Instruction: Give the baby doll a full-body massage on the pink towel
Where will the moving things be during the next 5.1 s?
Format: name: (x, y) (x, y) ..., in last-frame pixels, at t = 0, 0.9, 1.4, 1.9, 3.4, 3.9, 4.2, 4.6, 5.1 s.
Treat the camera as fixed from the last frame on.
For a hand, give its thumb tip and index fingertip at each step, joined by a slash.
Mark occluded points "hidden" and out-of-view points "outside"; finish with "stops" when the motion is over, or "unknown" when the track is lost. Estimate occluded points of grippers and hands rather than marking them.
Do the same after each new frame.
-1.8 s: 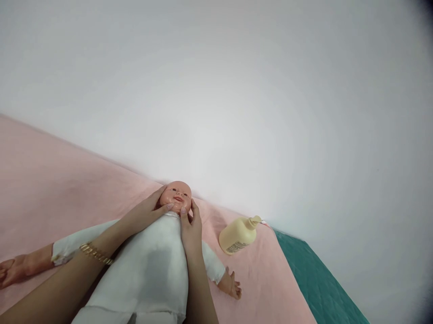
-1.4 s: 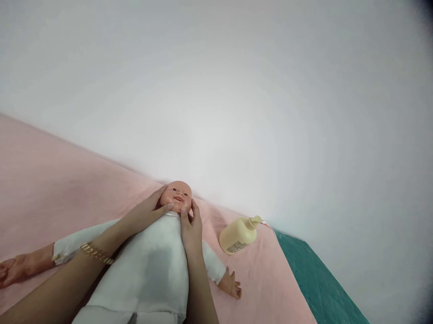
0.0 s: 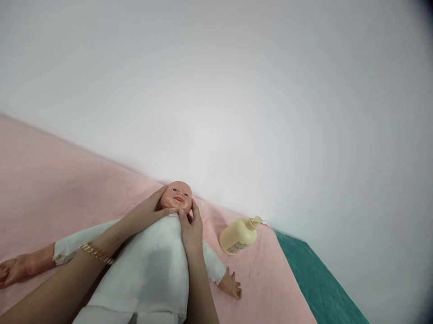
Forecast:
left hand: (177, 205)/(173, 189) (173, 198)/(171, 185) (172, 197)/(170, 186) (171, 197)/(171, 186) (174, 200)/(172, 186) (174, 200)/(171, 186) (174, 200)/(172, 187) (174, 200)/(170, 186) (171, 196)/(171, 186)

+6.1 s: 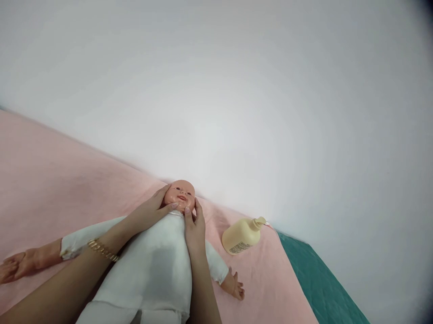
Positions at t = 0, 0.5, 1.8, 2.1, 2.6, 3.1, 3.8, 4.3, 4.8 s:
left hand: (178, 201)/(175, 186) (176, 197)/(173, 185) (177, 197)/(173, 185) (176, 197)/(173, 185) (176, 198)/(173, 185) (177, 197)/(173, 185) (173, 194)/(170, 184) (169, 191)/(169, 185) (164, 186)/(159, 179)

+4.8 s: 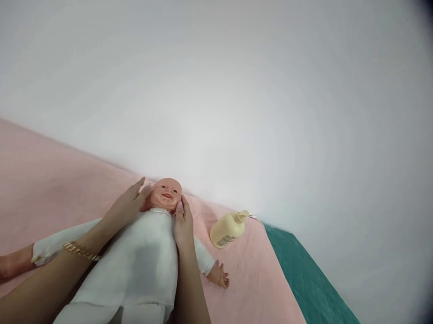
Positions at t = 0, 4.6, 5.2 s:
left hand: (150, 184)/(145, 178) (141, 314)/(158, 305) (127, 232)/(140, 218)
right hand: (180, 202)/(182, 196) (167, 236)/(169, 220) (152, 254)/(140, 248)

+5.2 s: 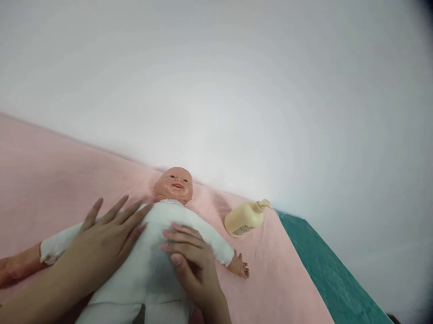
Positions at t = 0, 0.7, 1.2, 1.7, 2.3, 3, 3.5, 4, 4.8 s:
left hand: (140, 228)/(152, 212) (137, 229)/(146, 222) (145, 229)/(151, 203) (132, 314)/(162, 309) (143, 236)/(159, 210) (136, 231)/(147, 212) (146, 237)/(160, 218) (153, 285)/(170, 285) (137, 227)/(152, 217)
right hand: (171, 254)/(156, 246) (142, 288)/(128, 292) (174, 237)/(175, 217) (197, 226)/(194, 214) (173, 253)/(160, 244) (164, 247)/(157, 232) (188, 229)/(184, 216) (188, 230)/(182, 219) (166, 258)/(151, 248)

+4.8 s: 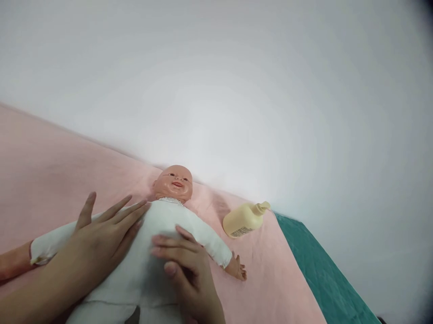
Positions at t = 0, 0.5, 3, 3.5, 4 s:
baby doll in white outfit: (155, 249) (155, 250) (154, 249) (155, 254) (158, 270)
right hand: (165, 259)/(150, 247) (162, 247)/(151, 236) (240, 281)/(234, 261) (252, 270)/(237, 242) (228, 250)/(218, 225)

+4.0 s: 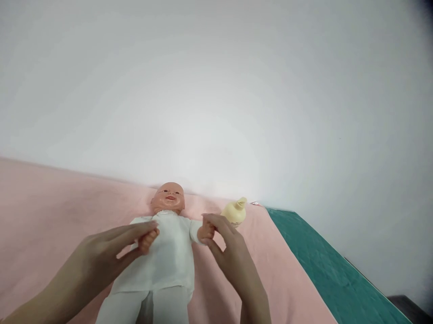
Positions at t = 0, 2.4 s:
left hand: (146, 240)/(154, 233) (109, 229)/(124, 215)
right hand: (210, 236)/(200, 219) (227, 248)/(217, 230)

